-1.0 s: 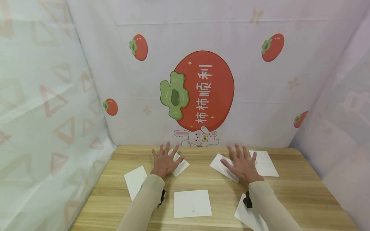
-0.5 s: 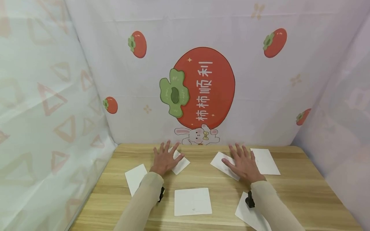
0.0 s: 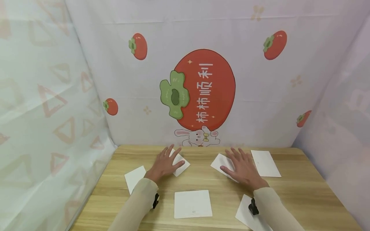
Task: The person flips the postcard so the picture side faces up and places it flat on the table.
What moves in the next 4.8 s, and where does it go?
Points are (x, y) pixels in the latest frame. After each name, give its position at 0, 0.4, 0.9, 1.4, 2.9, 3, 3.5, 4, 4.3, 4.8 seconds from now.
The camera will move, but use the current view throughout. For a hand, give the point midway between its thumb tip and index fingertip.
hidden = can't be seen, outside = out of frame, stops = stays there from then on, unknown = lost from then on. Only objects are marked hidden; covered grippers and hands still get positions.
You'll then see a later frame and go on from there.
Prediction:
left hand: (181, 156) (183, 163) (182, 168) (181, 178) (181, 205) (181, 206) (180, 208) stops
right hand: (224, 160) (220, 165) (216, 170) (212, 181) (203, 206) stops

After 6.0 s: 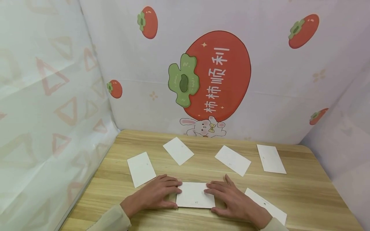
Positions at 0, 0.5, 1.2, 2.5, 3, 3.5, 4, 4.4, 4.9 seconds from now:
blue postcard with white back: (195, 195) (196, 194) (197, 192) (197, 180) (197, 178) (197, 178) (197, 181) (197, 184) (197, 187)
left hand: (179, 201) (178, 201) (178, 199) (181, 175) (182, 172) (183, 175) (183, 179) (183, 182) (183, 185)
right hand: (207, 202) (210, 203) (213, 199) (213, 175) (211, 175) (210, 176) (208, 181) (208, 185) (209, 189)

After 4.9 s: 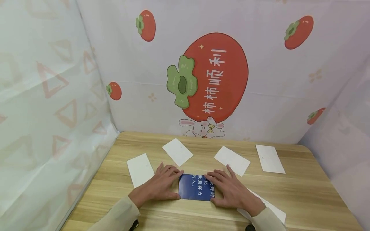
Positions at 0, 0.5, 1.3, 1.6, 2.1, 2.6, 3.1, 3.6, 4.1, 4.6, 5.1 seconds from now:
dark green postcard with dense text and white back: (264, 208) (264, 208) (264, 208) (264, 208) (264, 208) (264, 208) (264, 208) (264, 208) (264, 208) (269, 214) (269, 214)
left hand: (182, 185) (182, 186) (189, 184) (197, 184) (211, 187) (225, 194) (235, 200) (241, 205) (245, 207) stops
right hand: (208, 189) (208, 190) (214, 187) (226, 193) (244, 203) (257, 214) (267, 220) (276, 229) stops

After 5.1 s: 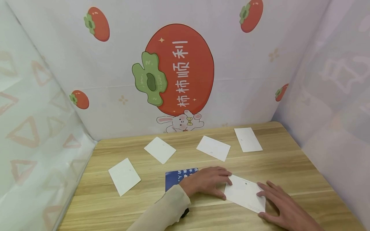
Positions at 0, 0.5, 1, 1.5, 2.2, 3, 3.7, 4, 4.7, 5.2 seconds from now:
dark green postcard with dense text and white back: (245, 194) (246, 194) (246, 194) (246, 194) (245, 196) (243, 183) (243, 181) (244, 183) (242, 187) (243, 192)
left hand: (229, 193) (230, 195) (230, 193) (232, 193) (233, 189) (230, 175) (229, 174) (230, 176) (230, 181) (226, 190)
right hand: (259, 208) (258, 208) (257, 205) (258, 202) (257, 201) (258, 185) (260, 181) (260, 179) (262, 179) (260, 189)

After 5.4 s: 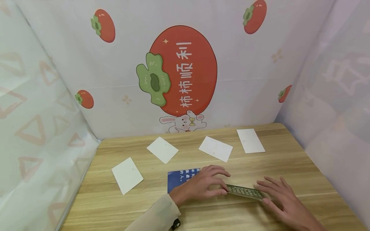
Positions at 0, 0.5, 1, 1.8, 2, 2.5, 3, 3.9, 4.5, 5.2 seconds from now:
left hand: (227, 194) (226, 196) (228, 195) (227, 196) (227, 195) (219, 177) (206, 159) (198, 149) (200, 149) (201, 150)
right hand: (260, 195) (259, 198) (259, 198) (255, 198) (255, 196) (247, 179) (237, 161) (230, 150) (228, 152) (227, 152)

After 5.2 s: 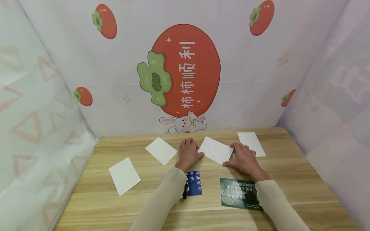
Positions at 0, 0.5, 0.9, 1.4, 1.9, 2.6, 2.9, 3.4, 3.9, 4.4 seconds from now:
teal green postcard with short text and white back: (216, 151) (215, 148) (215, 148) (215, 145) (216, 143) (217, 148) (215, 150) (214, 152) stops
left hand: (201, 153) (201, 148) (200, 146) (199, 145) (201, 144) (200, 147) (199, 148) (198, 150) stops
right hand: (228, 155) (228, 151) (232, 149) (232, 146) (230, 147) (225, 149) (224, 151) (223, 154) stops

